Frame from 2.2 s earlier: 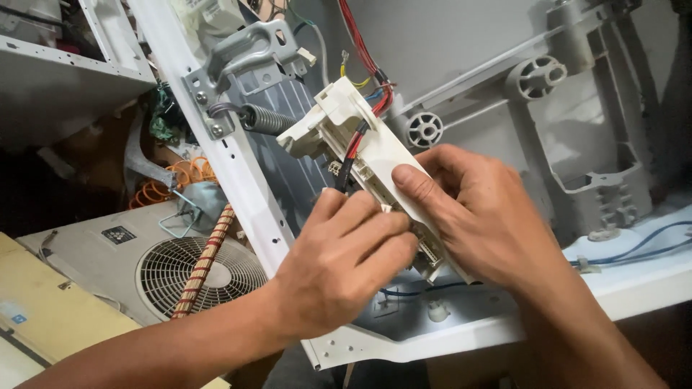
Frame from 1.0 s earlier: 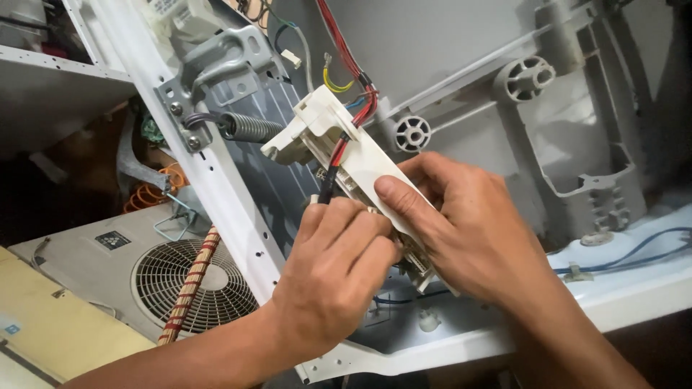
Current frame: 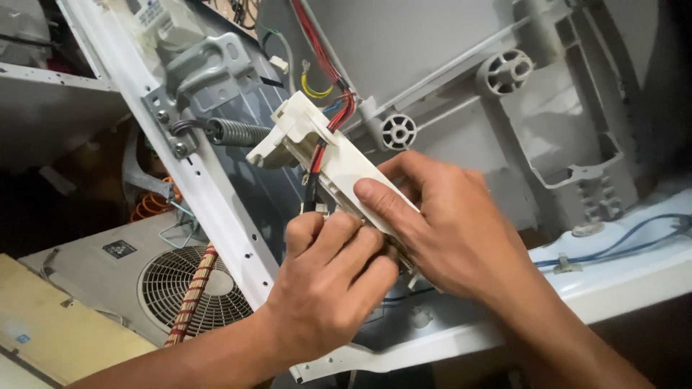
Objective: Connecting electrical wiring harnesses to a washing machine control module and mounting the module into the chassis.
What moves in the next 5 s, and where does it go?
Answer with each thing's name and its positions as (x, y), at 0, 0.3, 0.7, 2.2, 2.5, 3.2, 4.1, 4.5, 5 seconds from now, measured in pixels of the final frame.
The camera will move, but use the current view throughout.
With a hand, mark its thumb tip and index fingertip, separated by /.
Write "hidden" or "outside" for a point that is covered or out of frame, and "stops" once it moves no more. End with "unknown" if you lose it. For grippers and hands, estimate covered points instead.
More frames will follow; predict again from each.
white plastic control module: (342, 184) (344, 188) (347, 189) hidden hidden (366, 188) (337, 189) stops
wiring harness with white connectors: (311, 203) (310, 189) (314, 195) hidden hidden (306, 170) (292, 183) (292, 188) (297, 199)
left hand: (384, 244)/(370, 277) (375, 227)/(353, 264) (383, 249)/(377, 262) (374, 248)/(403, 256) (399, 256)/(407, 265) (346, 239)/(346, 231) (342, 226)/(343, 234) (342, 235)/(340, 248) (353, 243)/(348, 250)

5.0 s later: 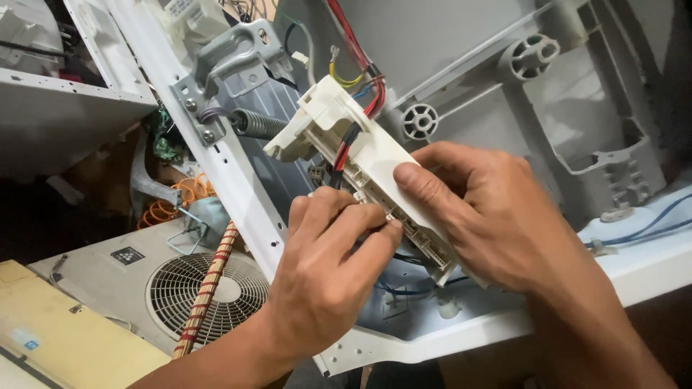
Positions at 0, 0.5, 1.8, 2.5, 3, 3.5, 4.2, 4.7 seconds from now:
white plastic control module: (372, 175) (378, 171) (378, 164) (385, 173) (379, 170) (382, 163) (378, 161) (378, 169)
wiring harness with white connectors: (336, 180) (342, 175) (345, 176) (340, 150) (325, 180) (332, 165) (350, 149) (319, 214)
left hand: (394, 223)/(388, 231) (388, 213)/(397, 224) (362, 255)/(387, 213) (350, 202)/(368, 226) (352, 234)/(353, 223) (347, 205)/(345, 230) (366, 218)/(362, 222) (307, 194)/(295, 169)
right hand: (396, 167)/(394, 198) (399, 166)/(398, 196) (410, 154)/(395, 175) (410, 161)/(399, 197) (409, 159)/(400, 189) (413, 156)/(406, 172) (404, 155)/(401, 171) (407, 154)/(399, 175)

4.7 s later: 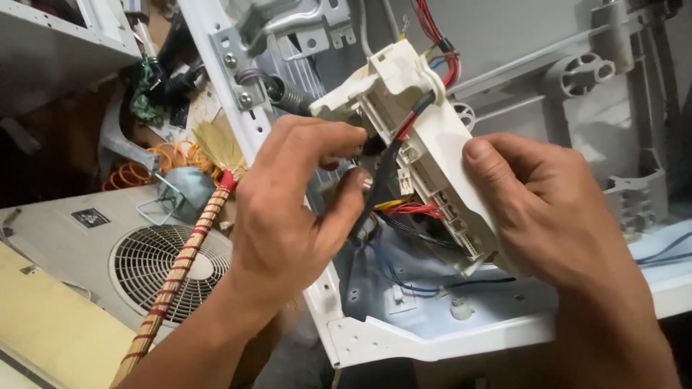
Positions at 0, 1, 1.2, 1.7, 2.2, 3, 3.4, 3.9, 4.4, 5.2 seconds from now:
wiring harness with white connectors: (378, 194) (399, 179) (405, 182) (398, 169) (395, 173) (408, 172) (407, 165) (401, 163) (404, 157) (398, 160)
left hand: (364, 172)/(362, 142) (394, 185)/(391, 164) (406, 188)/(411, 176) (403, 177)/(414, 147) (422, 187)/(392, 151) (416, 188)/(409, 168) (417, 164)/(416, 161) (423, 160)/(424, 163) (423, 159)/(425, 162) (425, 168)/(413, 159)
right hand: (469, 145)/(444, 166) (471, 142)/(449, 157) (471, 140)/(448, 160) (479, 148)/(452, 160) (477, 158)/(451, 162) (475, 159)/(450, 171) (475, 159)/(452, 171) (480, 156)/(452, 176) (477, 157)/(450, 165) (473, 158)/(453, 167)

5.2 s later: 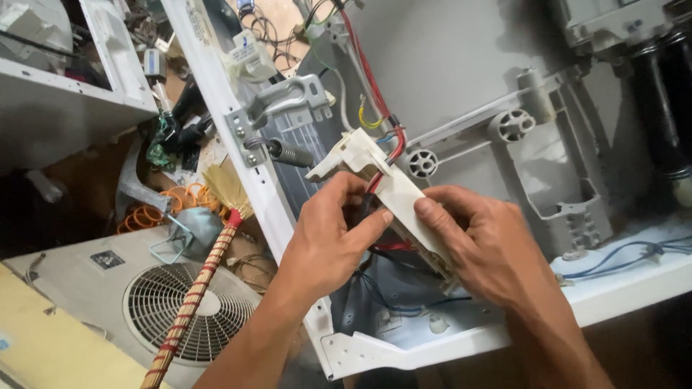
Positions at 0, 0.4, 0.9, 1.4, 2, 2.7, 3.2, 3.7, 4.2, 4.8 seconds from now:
white plastic control module: (391, 201) (390, 203) (394, 203) (398, 198) (393, 198) (400, 198) (398, 197) (399, 201) (409, 205) (417, 202)
wiring harness with white connectors: (367, 205) (363, 207) (364, 203) (364, 201) (360, 197) (372, 199) (367, 205) (375, 227) (388, 232) (389, 227)
left hand: (385, 211)/(380, 203) (377, 209)/(362, 225) (375, 206)/(359, 219) (378, 203)/(364, 213) (362, 201)/(364, 193) (369, 205)/(372, 195) (361, 205)/(364, 177) (338, 244)/(352, 204) (362, 245)/(349, 244) (366, 245)/(348, 234)
right hand: (421, 202)/(413, 207) (420, 205)/(412, 208) (425, 200)/(414, 207) (425, 197)/(418, 204) (425, 197)/(415, 206) (430, 195)/(420, 202) (430, 193)/(422, 204) (435, 193)/(431, 205) (439, 191)/(436, 216) (451, 187)/(463, 236)

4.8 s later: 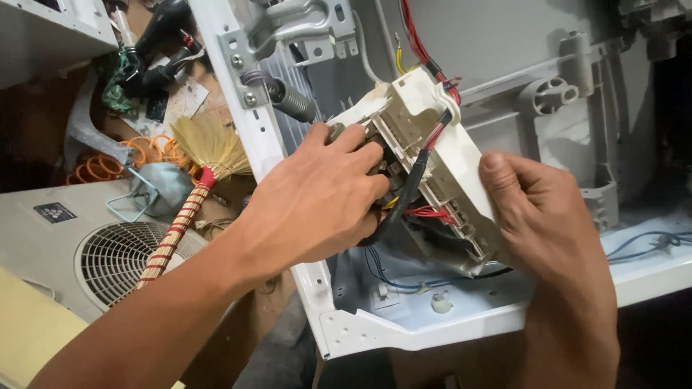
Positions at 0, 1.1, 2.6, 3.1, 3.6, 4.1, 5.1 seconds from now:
white plastic control module: (441, 168) (432, 155) (427, 163) (433, 164) (432, 168) (427, 170) (416, 172)
wiring harness with white connectors: (407, 194) (415, 192) (421, 194) (425, 188) (424, 184) (414, 183) (405, 217)
left hand: (379, 212)/(357, 199) (433, 209)/(425, 191) (462, 235)/(452, 245) (459, 238)/(460, 239) (471, 236)/(462, 250) (455, 233)/(450, 256) (426, 257)/(421, 243)
right hand: (485, 153)/(489, 209) (482, 150)/(455, 167) (467, 157)/(447, 187) (473, 152)/(451, 188) (470, 158)/(447, 190) (467, 161)/(444, 190) (453, 163)/(434, 189)

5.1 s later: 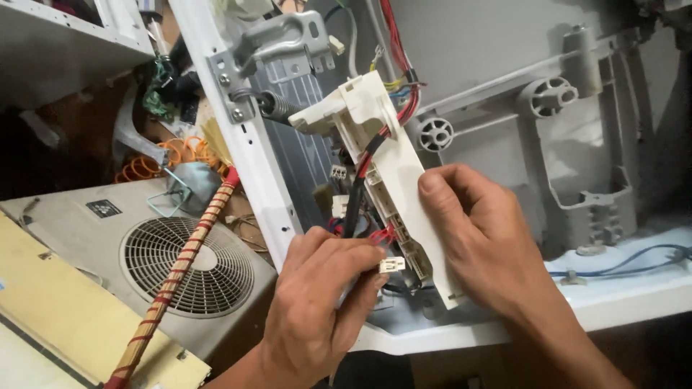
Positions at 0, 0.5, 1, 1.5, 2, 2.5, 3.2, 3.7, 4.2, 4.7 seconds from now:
white plastic control module: (393, 184) (399, 184) (410, 186) (410, 184) (408, 182) (392, 194) (383, 190) (387, 183) (402, 186) (411, 182)
wiring harness with white connectors: (365, 232) (375, 220) (378, 174) (361, 190) (358, 187) (349, 208) (342, 224) (333, 222) (325, 214) (339, 221)
left hand: (382, 272)/(381, 257) (414, 254)/(400, 245) (422, 241)/(403, 238) (408, 251)/(390, 265) (385, 236)/(370, 259) (397, 270)/(391, 269) (389, 274)/(385, 255) (357, 252)/(347, 239) (341, 236)/(328, 224) (357, 248)/(330, 250)
right hand: (426, 176)/(413, 200) (430, 173)/(416, 206) (437, 165)/(408, 200) (437, 168)/(442, 225) (434, 168)/(436, 223) (418, 177)/(404, 209) (421, 188)/(408, 207) (426, 178)/(412, 203) (435, 173)/(421, 205) (444, 168)/(430, 195)

